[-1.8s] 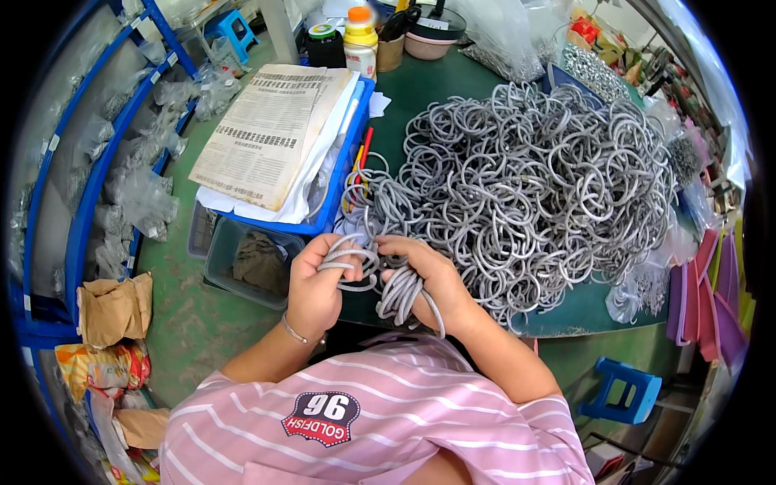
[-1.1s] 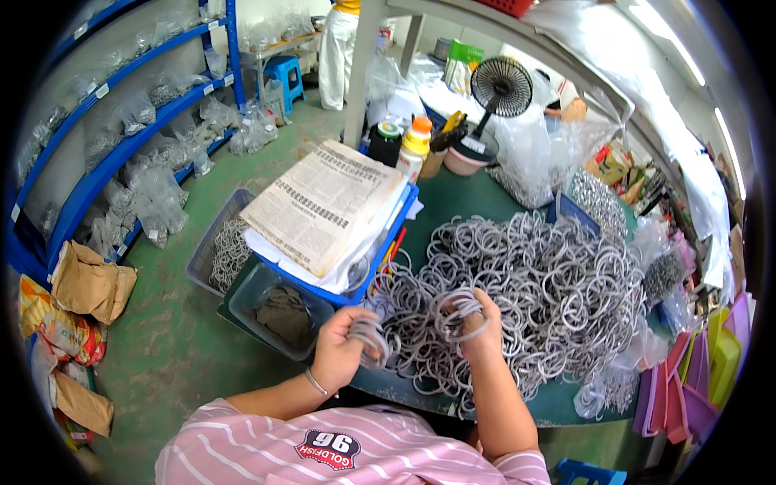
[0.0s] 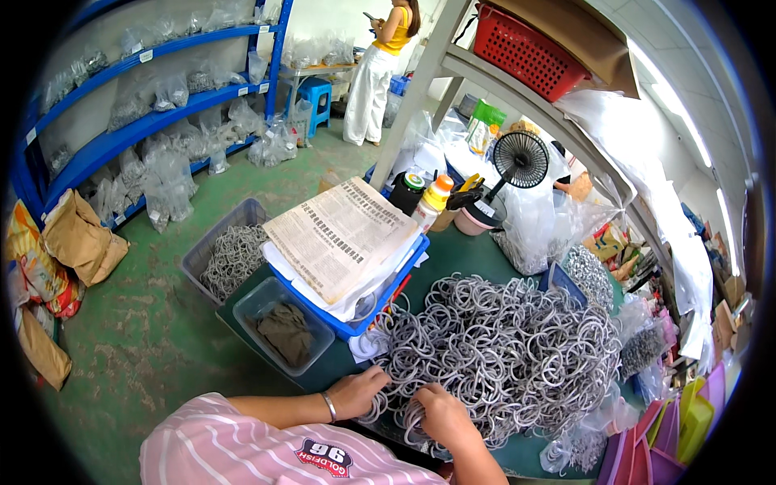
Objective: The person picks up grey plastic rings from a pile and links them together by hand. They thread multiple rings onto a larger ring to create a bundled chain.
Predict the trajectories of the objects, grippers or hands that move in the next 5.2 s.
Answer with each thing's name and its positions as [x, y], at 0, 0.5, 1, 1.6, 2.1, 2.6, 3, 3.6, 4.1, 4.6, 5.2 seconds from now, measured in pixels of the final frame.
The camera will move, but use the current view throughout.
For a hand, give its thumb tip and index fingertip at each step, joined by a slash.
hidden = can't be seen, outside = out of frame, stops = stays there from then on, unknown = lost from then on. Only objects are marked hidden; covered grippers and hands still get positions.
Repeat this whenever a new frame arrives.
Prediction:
large bundle of grey rings: [416, 420] [414, 419] [422, 423] [410, 407] [394, 321] [400, 333] [406, 343] [415, 359] [431, 368] [467, 374] [436, 413]
small bundle of grey rings: [376, 403] [400, 388] [390, 376] [389, 383] hidden hidden hidden [379, 368] [373, 376] [387, 384] [412, 397]
left hand: [373, 395]/[387, 383] [398, 379]/[407, 371] [402, 368]/[409, 360] [392, 376]/[403, 367] [374, 341]/[385, 330] [376, 335]/[383, 326] [384, 335]/[387, 323] [375, 357]/[389, 351] [375, 370]/[374, 362] [369, 343]/[379, 333] [439, 395]/[444, 356]
right hand: [428, 414]/[416, 400] [431, 410]/[418, 398] [435, 414]/[427, 406] [419, 399]/[416, 382] [384, 349]/[391, 345] [383, 327]/[387, 329] [395, 339]/[401, 333] [423, 353]/[422, 348] [437, 376]/[438, 366] [473, 352]/[468, 345] [439, 399]/[412, 364]

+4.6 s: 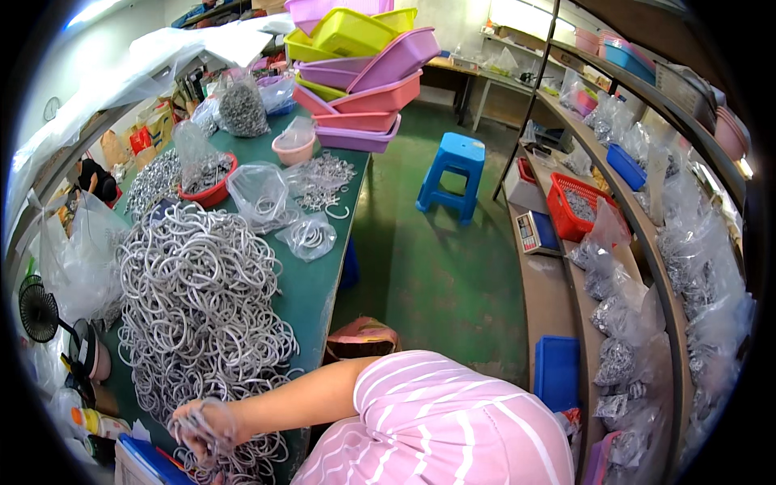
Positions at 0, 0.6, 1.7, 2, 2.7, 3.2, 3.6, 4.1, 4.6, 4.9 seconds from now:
large bundle of grey rings: [204, 429] [248, 467] [388, 321] [369, 343] hidden hidden hidden hidden hidden hidden
left hand: [232, 482]/[220, 473] [229, 469]/[195, 459] [244, 470]/[227, 466] [244, 469]/[231, 466] [252, 466]/[239, 464] [226, 467]/[208, 466] [228, 452]/[213, 453] [237, 459]/[221, 460] [247, 458]/[232, 459] [263, 459]/[248, 460]
right hand: [179, 436]/[177, 435] [229, 477]/[218, 480] [369, 321]/[368, 327] [360, 342]/[350, 339] [334, 337]/[328, 322] [397, 198]/[395, 200] [561, 173]/[568, 157] [379, 190]/[381, 191] [261, 456]/[234, 462] [255, 447]/[247, 446]

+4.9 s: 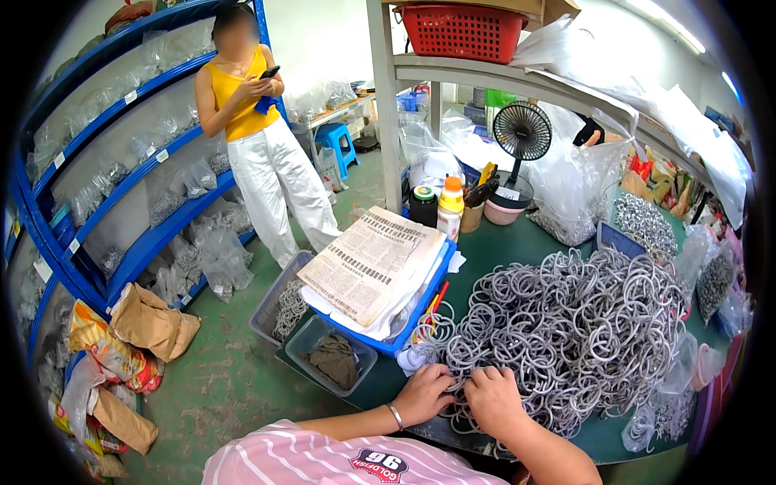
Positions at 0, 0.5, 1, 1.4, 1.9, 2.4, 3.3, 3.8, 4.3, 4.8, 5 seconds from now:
bunch of linked grey rings: hidden hidden hidden hidden hidden [492, 397] [499, 430] [476, 450] [490, 433] [479, 433] [484, 442]
left hand: [451, 398]/[452, 384] [451, 382]/[452, 370] [443, 385]/[439, 379] [437, 408]/[431, 393] [447, 378]/[444, 375] [425, 371]/[420, 371] [436, 388]/[430, 390] [448, 396]/[434, 396] [461, 413]/[452, 402] [449, 408]/[465, 394] [442, 391]/[450, 370]
right hand: [472, 400]/[473, 392] [478, 392]/[478, 388] [506, 384]/[507, 380] [528, 353]/[530, 348] [477, 388]/[483, 383] [500, 396]/[495, 385] [497, 421]/[503, 425] [476, 446]/[483, 449] [494, 429]/[498, 425] [479, 416]/[485, 424] [483, 427]/[489, 434]

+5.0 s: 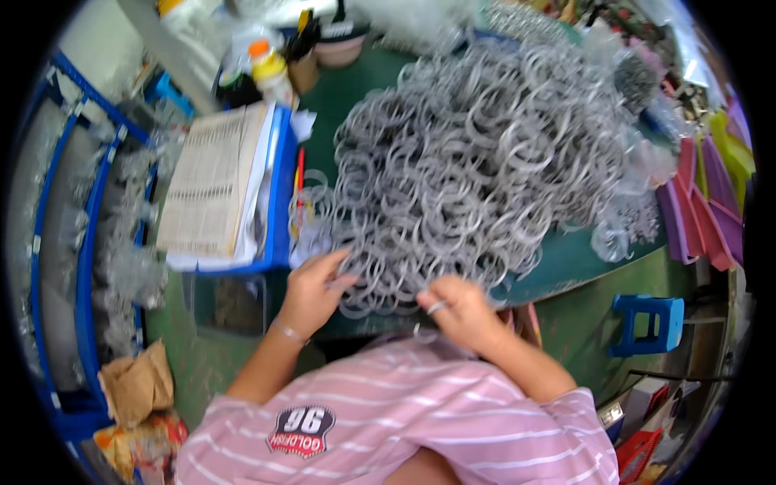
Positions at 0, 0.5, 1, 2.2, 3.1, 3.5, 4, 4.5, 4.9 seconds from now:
bunch of linked grey rings: [433, 315] [395, 304] [406, 316] [403, 309] [441, 298] [421, 299] [447, 307] [431, 301] [406, 292]
left hand: [354, 279]/[347, 252] [331, 263]/[333, 268] [326, 274]/[332, 277] [329, 284]/[322, 279] [331, 255]/[328, 254] [338, 269]/[338, 264] [340, 251]/[334, 252] [307, 260]/[318, 264] [331, 275]/[328, 271]
right hand: [421, 299]/[434, 303] [384, 289]/[404, 290] [400, 305]/[413, 305] [388, 295]/[402, 297] [423, 290]/[430, 295] [407, 293]/[419, 292] [432, 297]/[438, 298] [418, 298]/[419, 297] [397, 281]/[399, 273]

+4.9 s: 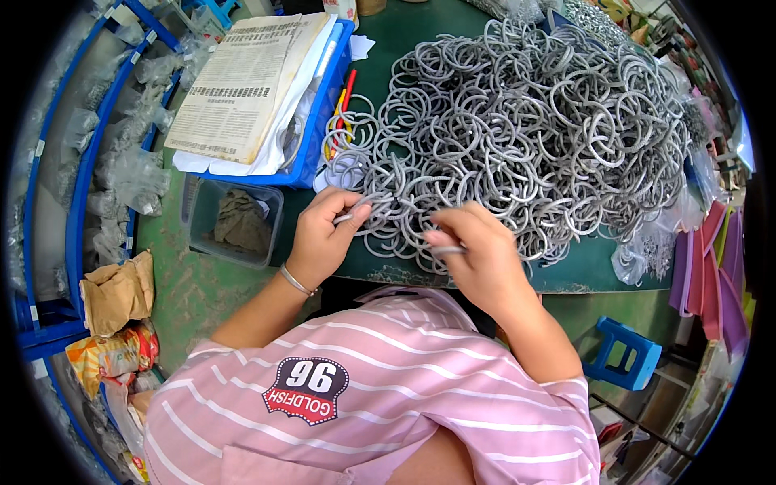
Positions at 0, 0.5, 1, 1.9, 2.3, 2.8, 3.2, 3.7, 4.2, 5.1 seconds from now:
bunch of linked grey rings: [445, 249] [393, 210] [347, 127] [352, 153] [366, 156] [386, 120] [461, 50] [475, 56] [560, 117] [571, 319]
yellow-handled pliers: [336, 121] [336, 121] [336, 121] [336, 121] [336, 121] [336, 121] [336, 121] [341, 131] [343, 136] [353, 122]
left hand: [365, 208]/[361, 203] [357, 220]/[352, 198] [341, 216]/[341, 204] [366, 186]/[334, 161] [367, 186]/[352, 168] [358, 135]/[358, 124] [418, 28]/[423, 25] [480, 31]/[487, 37] [380, 106]/[366, 112] [332, 82]/[337, 75]
right hand: [439, 234]/[443, 226] [402, 211]/[406, 209] [347, 131]/[343, 110] [354, 160]/[357, 135] [407, 165]/[373, 147] [427, 112]/[418, 104] [503, 49]/[492, 41] [451, 68]/[454, 44] [578, 114]/[552, 92] [578, 320]/[576, 306]

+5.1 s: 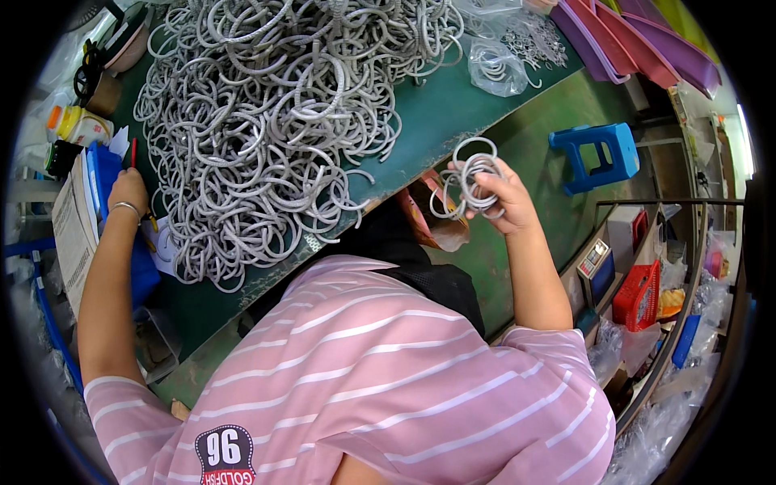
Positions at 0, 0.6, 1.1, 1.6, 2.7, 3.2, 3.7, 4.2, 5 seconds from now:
bunch of linked grey rings: [473, 179] [431, 198] hidden hidden hidden hidden hidden hidden hidden
tangled clump of grey rings: hidden hidden hidden hidden [197, 257] [193, 259] [162, 247] [147, 226] [176, 232]
left hand: [131, 184]/[130, 174] [156, 170]/[151, 158] [213, 221]/[212, 202] [211, 263]/[183, 251] [202, 251]/[198, 245] [200, 269]/[195, 260] [164, 254]/[157, 244] [187, 223]/[197, 219] [199, 245]/[183, 241]
right hand: [480, 174]/[469, 161] [429, 200]/[427, 189] [432, 222]/[426, 206] [314, 266]/[300, 257] [215, 254]/[190, 257] [185, 244]/[187, 229] [140, 195]/[146, 191] [105, 171]/[109, 165] [195, 253]/[182, 252]

